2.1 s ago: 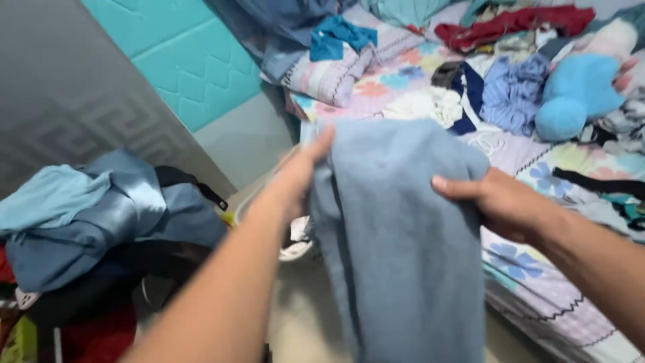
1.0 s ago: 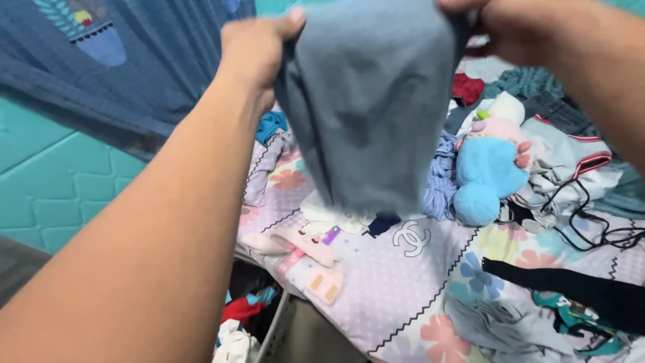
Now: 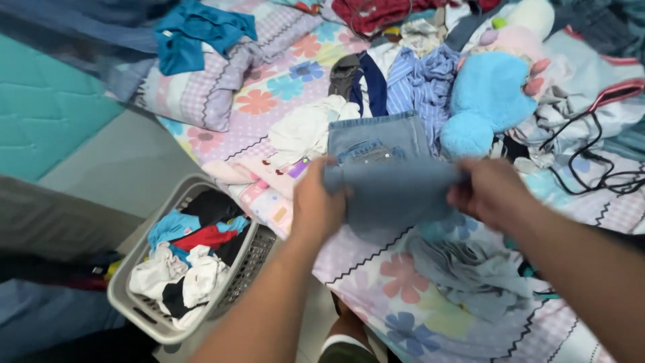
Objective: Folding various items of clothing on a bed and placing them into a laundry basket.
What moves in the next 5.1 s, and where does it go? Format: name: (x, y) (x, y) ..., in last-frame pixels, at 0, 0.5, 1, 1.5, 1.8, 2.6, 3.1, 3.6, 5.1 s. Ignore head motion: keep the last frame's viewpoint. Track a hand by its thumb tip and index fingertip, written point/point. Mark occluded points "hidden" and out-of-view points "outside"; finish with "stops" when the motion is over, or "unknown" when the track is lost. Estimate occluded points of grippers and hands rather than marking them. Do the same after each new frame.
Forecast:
light blue jeans: (388, 176) (365, 139) (369, 146) (306, 195) (152, 304) outside outside outside hidden
white garment: (305, 131) (305, 131) (305, 131) (305, 131) (305, 131) hidden hidden hidden (331, 131)
left hand: (348, 188)/(334, 161) (337, 144)/(306, 117) (344, 163)/(344, 188) (287, 224)/(296, 218) (156, 329)/(175, 308) outside outside outside (334, 170)/(323, 155)
right hand: (461, 161)/(457, 170) (409, 133)/(436, 106) (398, 173)/(396, 186) (354, 196)/(345, 194) (225, 258)/(228, 253) outside outside outside (336, 145)/(340, 157)

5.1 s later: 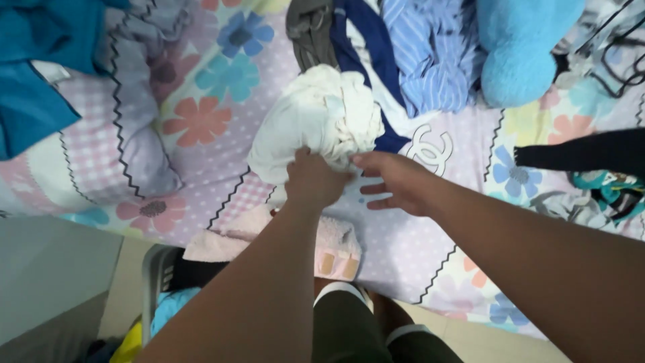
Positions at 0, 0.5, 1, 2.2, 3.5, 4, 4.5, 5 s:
white garment: (314, 121) (314, 110) (405, 112) (438, 62) (576, 93) (485, 248) outside outside
left hand: (356, 184)/(322, 160) (283, 89)/(307, 75) (250, 153)/(209, 131) (236, 124)/(246, 104) (294, 173)/(270, 136) (361, 252)/(350, 224) outside outside
right hand: (357, 160)/(354, 163) (348, 88)/(342, 99) outside (620, 65)/(604, 76) outside (569, 171)/(539, 185) (505, 238)/(412, 252) outside

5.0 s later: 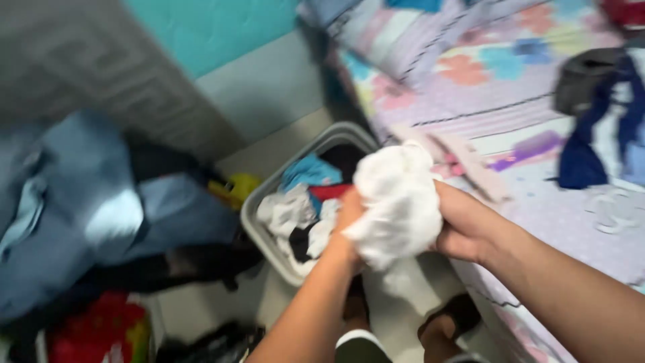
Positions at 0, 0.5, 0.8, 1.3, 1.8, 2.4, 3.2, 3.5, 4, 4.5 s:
white garment: (396, 205) (313, 222) (303, 239) (311, 241) (301, 230) (360, 214) hidden hidden hidden hidden
pink cloth with cartoon face: (459, 161) (459, 161) (459, 161) (459, 161) (459, 161) (446, 183) (492, 63) stops
white shirt with navy sleeves: (602, 126) (602, 126) (602, 126) (602, 126) (602, 126) (602, 126) outside outside outside outside
left hand: (374, 189)/(386, 175) (317, 234)/(299, 226) (315, 251)/(286, 236) (316, 257)/(296, 226) (342, 225)/(320, 204) (506, 175)/(486, 169) outside outside outside outside
right hand: (410, 179)/(391, 183) (337, 202)/(331, 212) (319, 232)/(315, 209) (328, 241)/(311, 220) (337, 219)/(327, 203) (531, 163)/(539, 162) outside outside outside outside

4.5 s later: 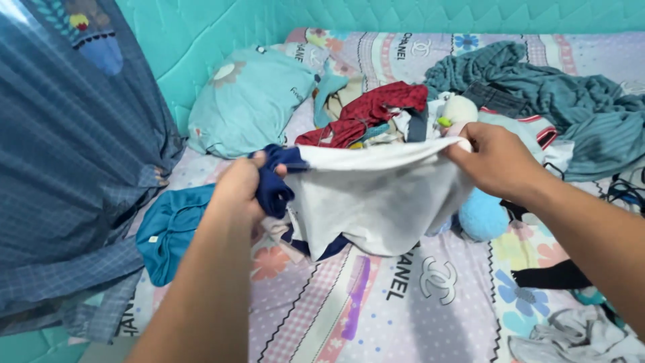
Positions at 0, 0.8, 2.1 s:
white shirt with navy sleeves: (363, 197) (440, 190) (636, 186)
left hand: (260, 147)/(274, 152) (359, 83)/(372, 84) (536, 225)/(566, 267)
right hand: (452, 147)/(457, 147) (496, 172)/(485, 160) outside

